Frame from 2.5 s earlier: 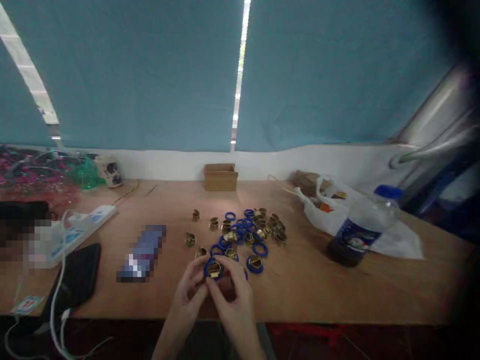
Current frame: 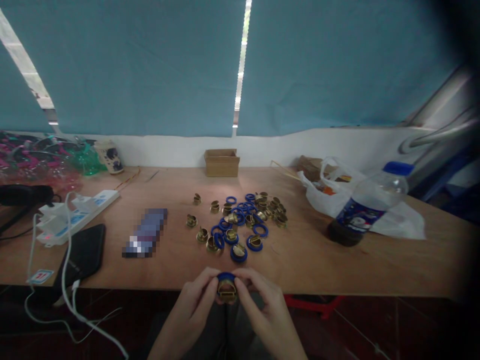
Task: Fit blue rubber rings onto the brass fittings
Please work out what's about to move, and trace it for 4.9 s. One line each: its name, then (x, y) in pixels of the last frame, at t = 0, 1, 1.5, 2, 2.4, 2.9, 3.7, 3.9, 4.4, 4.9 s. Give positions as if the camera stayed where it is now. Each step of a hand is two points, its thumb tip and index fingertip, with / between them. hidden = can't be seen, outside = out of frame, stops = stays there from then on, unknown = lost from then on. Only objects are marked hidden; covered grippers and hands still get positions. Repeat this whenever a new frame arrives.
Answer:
brass fitting with blue ring: (227, 287) (213, 267) stops
left hand: (218, 283)/(230, 277) (219, 276)/(212, 253) (219, 277)/(214, 256) (219, 277)/(215, 257) stops
right hand: (236, 280)/(226, 278) (282, 244)/(281, 242) (275, 248)/(279, 248) (273, 248)/(278, 247) (273, 247)/(278, 249) (274, 245)/(281, 251) (273, 251)/(279, 254) (273, 252)/(279, 254) (271, 249)/(280, 253) (271, 251)/(283, 253)

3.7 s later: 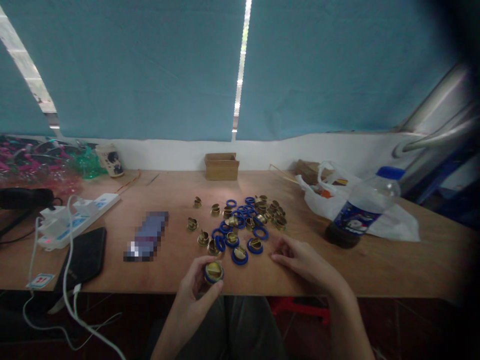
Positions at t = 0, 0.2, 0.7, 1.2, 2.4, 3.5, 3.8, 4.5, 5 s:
brass fitting with blue ring: (214, 273) (214, 273) (213, 273) (213, 272) (214, 272) (230, 319) (231, 323) (231, 321) (227, 315)
left hand: (220, 280)/(218, 262) (220, 280)/(217, 261) (221, 280)/(218, 262) (220, 279)/(218, 262) (221, 280)/(215, 258) (234, 331)/(235, 297) (234, 336)/(238, 304) (229, 329)/(243, 310) (223, 326)/(235, 285)
right hand: (273, 253)/(279, 256) (274, 254)/(279, 256) (272, 251)/(280, 255) (272, 254)/(283, 256) (275, 250)/(277, 260) (253, 306)/(247, 337) (247, 311)/(244, 341) (239, 334)/(239, 337) (223, 333)/(230, 337)

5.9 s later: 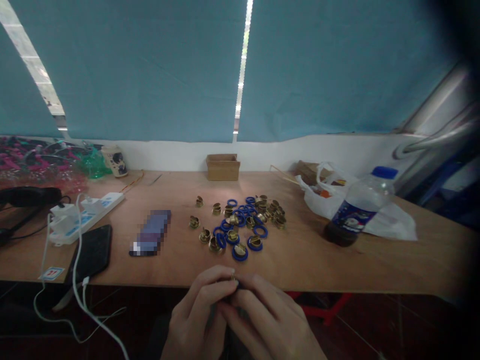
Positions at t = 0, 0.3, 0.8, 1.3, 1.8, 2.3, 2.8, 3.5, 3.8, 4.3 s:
brass fitting with blue ring: hidden hidden (231, 301) (230, 302) (224, 298) (194, 270) (192, 267) (187, 259) (184, 256) (180, 250)
brass fitting: (215, 244) (215, 244) (215, 244) (215, 244) (215, 244) (215, 244) (215, 244) (215, 244) (215, 244) (210, 261)
left hand: (217, 297)/(236, 289) (221, 299)/(233, 287) (230, 309)/(238, 281) (229, 310)/(239, 288) (229, 308)/(232, 280) (200, 276)/(195, 259) (193, 271)/(194, 258) (184, 255)/(193, 248) (189, 264)/(198, 252) (208, 268)/(207, 247)
right hand: (239, 302)/(225, 300) (234, 306)/(226, 303) (234, 295)/(239, 289) (236, 292)/(239, 292) (233, 287)/(237, 285) (264, 266)/(265, 273) (241, 264)/(238, 269) (220, 243)/(219, 243) (222, 243)/(219, 244) (221, 257)/(217, 259)

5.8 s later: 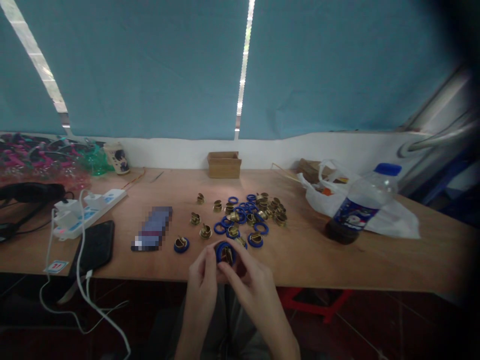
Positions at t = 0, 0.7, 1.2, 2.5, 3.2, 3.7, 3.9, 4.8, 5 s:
blue rubber ring: (225, 252) (225, 253) (227, 254) (233, 264) (231, 264) (230, 264) (231, 264) (234, 259) (232, 257)
brass fitting: (227, 256) (225, 256) (227, 257) (233, 267) (231, 266) (230, 265) (231, 264) (235, 258) (233, 256)
left hand: (213, 246)/(225, 244) (217, 252)/(221, 244) (219, 250)/(227, 245) (228, 255)/(235, 256) (225, 253)/(230, 255) (224, 253)/(229, 256) (225, 252)/(231, 256) (236, 267)/(237, 253) (234, 264)/(234, 252)
right hand: (223, 263)/(223, 239) (230, 264)/(228, 242) (236, 257)/(230, 246) (239, 258)/(230, 255) (237, 256)/(231, 257) (238, 261)/(239, 279) (239, 261)/(238, 279) (243, 255)/(242, 270) (239, 259)/(239, 272)

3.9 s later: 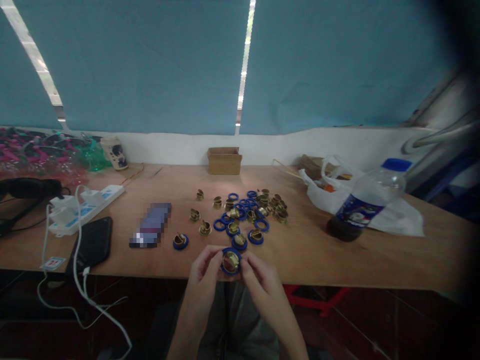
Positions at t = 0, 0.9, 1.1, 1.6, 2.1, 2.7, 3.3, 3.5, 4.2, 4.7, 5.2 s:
blue rubber ring: (231, 262) (234, 257) (232, 255) (234, 254) (233, 254) (226, 251) (208, 244) (209, 245) (209, 245) (199, 239) (200, 239)
brass fitting: (231, 262) (235, 256) (233, 254) (234, 253) (233, 255) (226, 248) (208, 241) (209, 243) (209, 243) (199, 238) (200, 237)
brass fitting with blue ring: (239, 242) (239, 242) (239, 242) (239, 242) (239, 242) (239, 242) (239, 242) (239, 242) (238, 241) (215, 234) (215, 234)
left hand: (225, 250)/(231, 253) (237, 265)/(237, 250) (234, 262)/(234, 249) (234, 261)/(233, 246) (229, 255)/(231, 252) (231, 260)/(225, 238) (214, 248)/(205, 239) (215, 247)/(206, 239) (216, 247)/(207, 240) (207, 240)/(197, 236) (207, 239)/(196, 235)
right hand: (239, 259)/(238, 277) (244, 252)/(242, 268) (239, 257)/(239, 270) (243, 254)/(239, 266) (242, 253)/(235, 262) (238, 255)/(230, 246) (258, 222)/(254, 219) (254, 230)/(251, 230) (236, 245)/(236, 231) (231, 244)/(231, 236) (246, 233)/(246, 233)

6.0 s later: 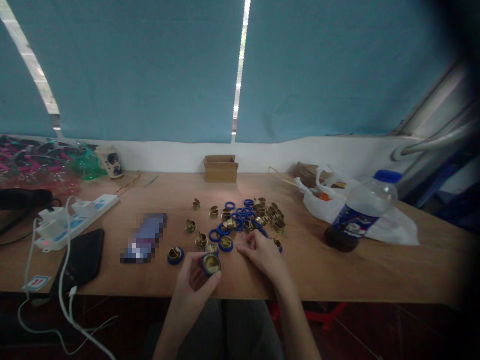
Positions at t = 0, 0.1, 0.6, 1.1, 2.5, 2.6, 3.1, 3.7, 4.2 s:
blue rubber ring: (211, 264) (213, 265) (211, 264) (209, 264) (216, 283) (213, 283) (217, 285) (220, 286) (226, 289)
brass fitting: (211, 264) (213, 265) (211, 264) (209, 264) (216, 282) (213, 282) (217, 284) (220, 286) (228, 289)
left hand: (219, 271)/(211, 260) (220, 272)/(213, 261) (219, 271)/(210, 259) (218, 270)/(208, 259) (219, 297)/(220, 278) (214, 295)/(218, 278) (218, 296)/(223, 281) (228, 308)/(220, 273) (239, 313)/(232, 275)
right hand: (243, 245)/(246, 244) (243, 245)/(248, 245) (241, 247)/(242, 247) (242, 247)/(243, 252) (228, 310)/(244, 322) (227, 310)/(241, 322) (233, 305)/(232, 314) (250, 288)/(250, 309) (249, 281)/(244, 297)

